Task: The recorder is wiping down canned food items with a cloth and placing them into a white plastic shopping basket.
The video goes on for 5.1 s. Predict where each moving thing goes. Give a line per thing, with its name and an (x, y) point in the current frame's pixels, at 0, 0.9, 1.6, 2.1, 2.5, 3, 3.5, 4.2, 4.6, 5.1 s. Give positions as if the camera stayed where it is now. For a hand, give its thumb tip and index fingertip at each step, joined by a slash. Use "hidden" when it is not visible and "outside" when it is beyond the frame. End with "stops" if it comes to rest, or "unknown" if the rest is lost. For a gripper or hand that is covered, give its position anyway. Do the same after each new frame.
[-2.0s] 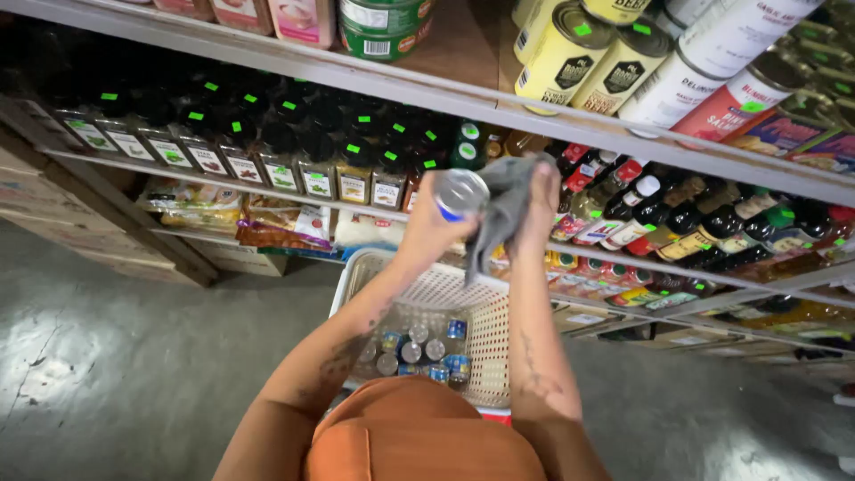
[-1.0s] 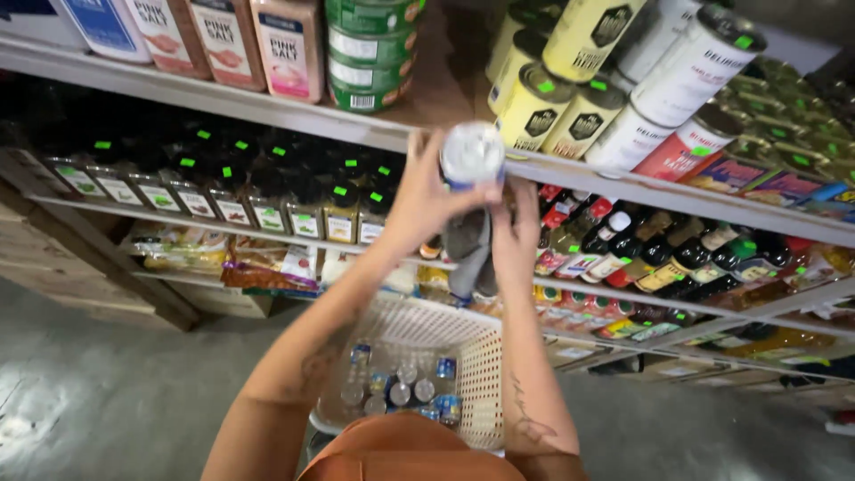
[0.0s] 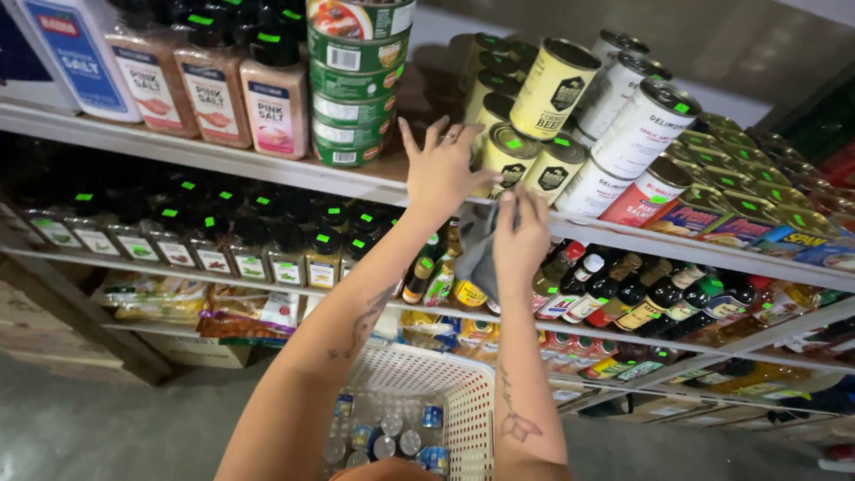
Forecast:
gray cloth: (477, 250) (458, 329) (444, 376) (436, 402) (453, 347) (459, 312) (454, 338) (479, 314) (446, 318) (455, 325)
blue Vienna sausage can: hidden hidden hidden (417, 385) (408, 334) (411, 312) (426, 290) (419, 263) (437, 279) (437, 262)
left hand: (496, 179)/(477, 126) (468, 277)/(468, 248) (395, 465)/(394, 468) (413, 426)/(405, 379) (430, 360)/(405, 310) (430, 349)/(411, 288) (433, 318)/(429, 259) (402, 245)/(421, 241) (420, 266)/(440, 258) (450, 284)/(421, 237)
right hand: (509, 194)/(520, 184) (478, 286)/(480, 275) (403, 459)/(406, 451) (427, 385)/(429, 369) (472, 318)/(469, 313) (481, 260)/(479, 262) (440, 289)/(446, 265) (509, 279)/(496, 273) (473, 263)/(456, 260) (467, 286)/(469, 270)

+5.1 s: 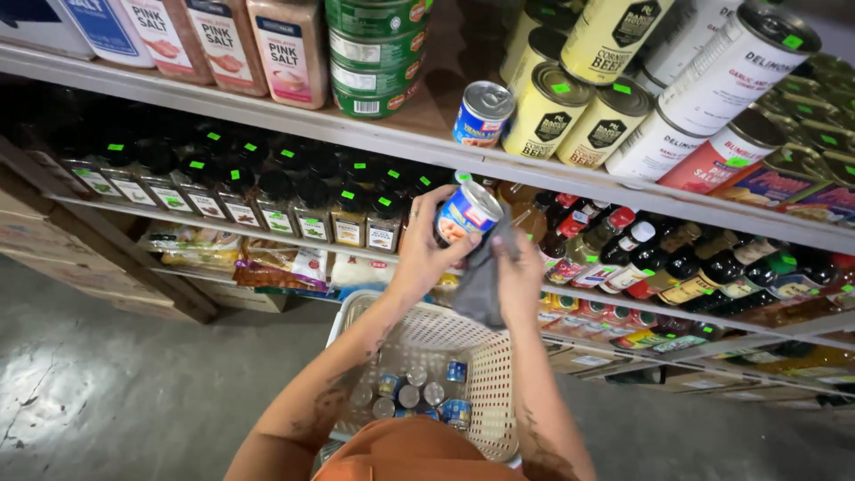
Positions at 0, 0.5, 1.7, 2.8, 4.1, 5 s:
gray cloth: (482, 278) (476, 274) (470, 272) (446, 293) (489, 215) (485, 214)
blue Vienna sausage can: (466, 215) (457, 247) (446, 231) (452, 204) (499, 68) (498, 72)
left hand: (479, 238)/(451, 189) (483, 275)/(474, 217) (460, 255)/(446, 202) (433, 197)/(462, 193) (513, 96)/(492, 24) (512, 97)/(482, 47)
right hand: (497, 239)/(500, 223) (477, 239)/(469, 220) (465, 247)/(461, 226) (459, 261)/(470, 233) (496, 142)/(512, 103) (495, 145)/(506, 114)

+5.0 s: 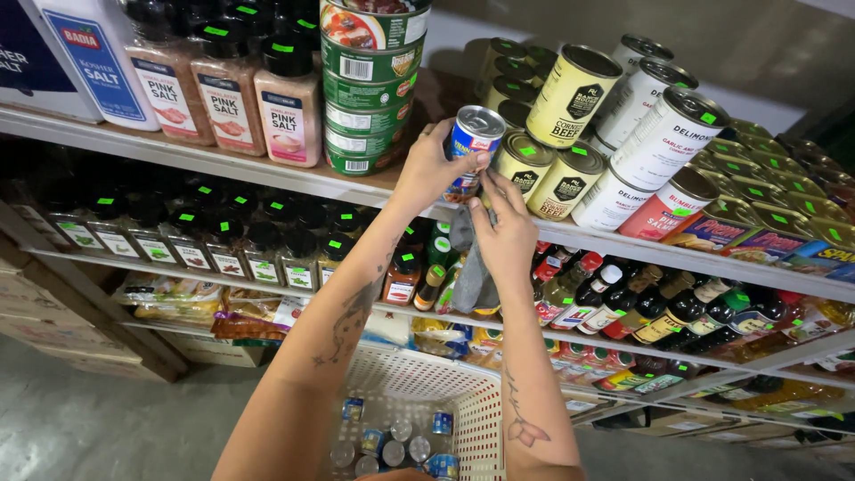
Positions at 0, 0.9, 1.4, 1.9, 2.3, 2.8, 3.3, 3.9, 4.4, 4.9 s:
gray cloth: (468, 261) (466, 264) (470, 269) (473, 268) (475, 268) (478, 284) (444, 474) outside (488, 380) (475, 331)
blue Vienna sausage can: hidden hidden hidden hidden hidden hidden hidden hidden (434, 360) (430, 309)
left hand: (486, 160)/(459, 120) (487, 164)/(463, 103) (488, 167)/(468, 104) (488, 162)/(453, 113) (488, 169)/(465, 132) (482, 226)/(480, 203) (405, 449)/(404, 446) (420, 454)/(414, 465) (448, 385)/(438, 341) (429, 307)/(432, 291)
right hand: (474, 200)/(482, 174) (474, 204)/(484, 182) (475, 204)/(483, 184) (478, 205)/(485, 184) (482, 206)/(489, 187) (502, 256)/(504, 245) (450, 443)/(450, 439) (433, 462)/(434, 438) (492, 356)/(495, 349) (496, 287)/(497, 280)

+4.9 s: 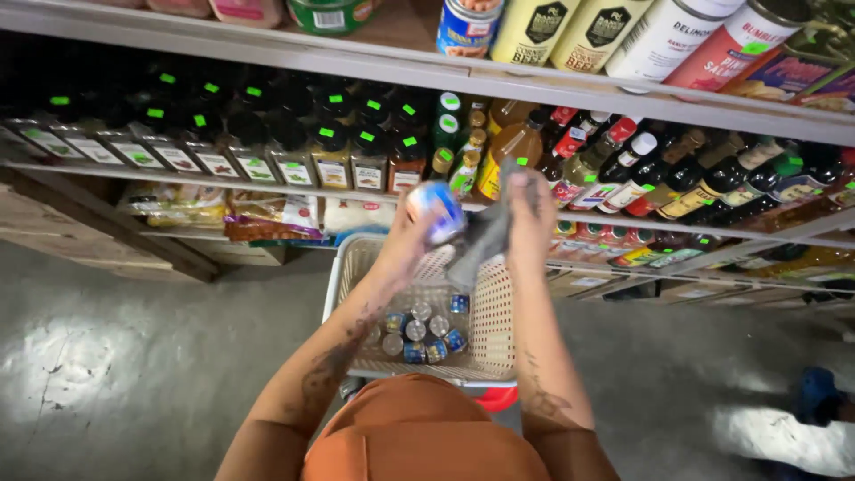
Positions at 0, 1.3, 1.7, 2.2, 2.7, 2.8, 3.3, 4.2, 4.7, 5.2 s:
gray cloth: (485, 234) (461, 231) (515, 229) (475, 241) (441, 214) (451, 225) (433, 217) (468, 260) (478, 202) (477, 207)
blue Vienna sausage can: (436, 212) (463, 189) (468, 223) (465, 234) (434, 198) (427, 190) (427, 195) (500, 206) (481, 195) (461, 183)
left hand: (435, 211)/(437, 192) (446, 192)/(469, 192) (479, 259)/(463, 193) (461, 240)/(461, 195) (447, 213)/(436, 160) (442, 214)/(426, 158) (440, 215)/(415, 161) (513, 250)/(498, 173) (481, 210)/(475, 152) (473, 204)/(465, 153)
right hand: (510, 185)/(511, 176) (505, 204)/(506, 179) (543, 180)/(531, 172) (482, 165)/(464, 169) (454, 221)/(448, 188) (472, 236)/(463, 214) (448, 203)/(444, 189) (521, 204)/(499, 189) (490, 224)/(496, 187) (482, 215)/(487, 189)

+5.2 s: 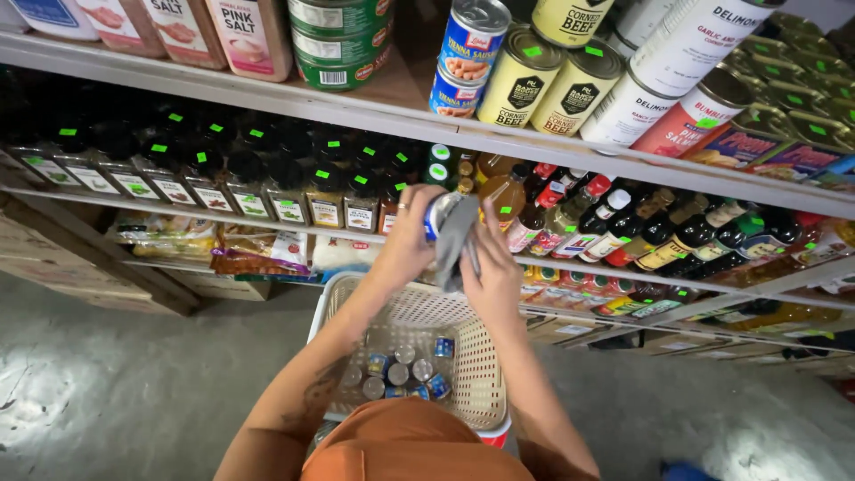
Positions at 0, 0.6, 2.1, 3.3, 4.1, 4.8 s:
gray cloth: (456, 240) (437, 260) (504, 90) (479, 127) (476, 142) (536, 158)
blue Vienna sausage can: (454, 95) (454, 95) (454, 95) (454, 95) (456, 87) (459, 64)
blue Vienna sausage can: (472, 43) (472, 43) (472, 43) (472, 43) (475, 36) (472, 10)
blue Vienna sausage can: (441, 218) (432, 202) outside outside outside outside
left hand: (452, 237)/(445, 191) (438, 219)/(427, 176) outside outside (464, 65)/(438, 20) (454, 34)/(442, 39)
right hand: (461, 247)/(465, 224) (443, 257)/(444, 233) (509, 2)/outside (490, 49)/(522, 18) (479, 80)/(483, 78) (456, 82)/(471, 60)

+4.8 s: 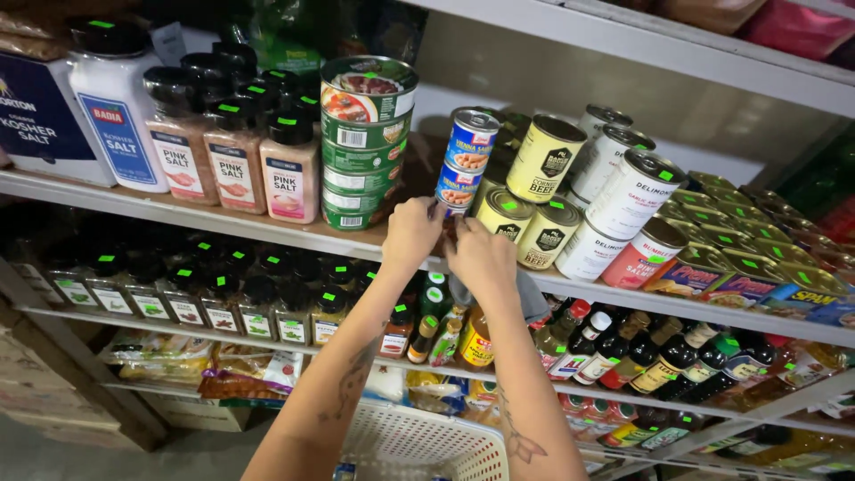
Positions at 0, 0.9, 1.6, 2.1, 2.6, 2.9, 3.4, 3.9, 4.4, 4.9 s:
gray cloth: (514, 294) (463, 282) (519, 305) outside outside outside (432, 480) (426, 394) (447, 372) (491, 384)
blue Vienna sausage can: (469, 142) (471, 135) (463, 164) hidden hidden hidden hidden hidden hidden hidden
blue Vienna sausage can: hidden hidden hidden hidden hidden hidden (408, 454) (423, 409) (446, 339) (438, 337)
left hand: (444, 203)/(436, 206) (447, 183)/(442, 208) (449, 215)/(445, 205) (407, 415)/(404, 411) outside outside (412, 476)/(408, 426) (417, 403)/(417, 357) (449, 360)/(443, 315) (453, 349)/(437, 318)
right hand: (447, 236)/(458, 221) (445, 243)/(453, 208) (446, 256)/(457, 249) (400, 443)/(402, 431) outside outside/(421, 467) (430, 467)/(434, 435) (430, 394)/(434, 380) (461, 388)/(457, 367) (497, 383)/(494, 361)

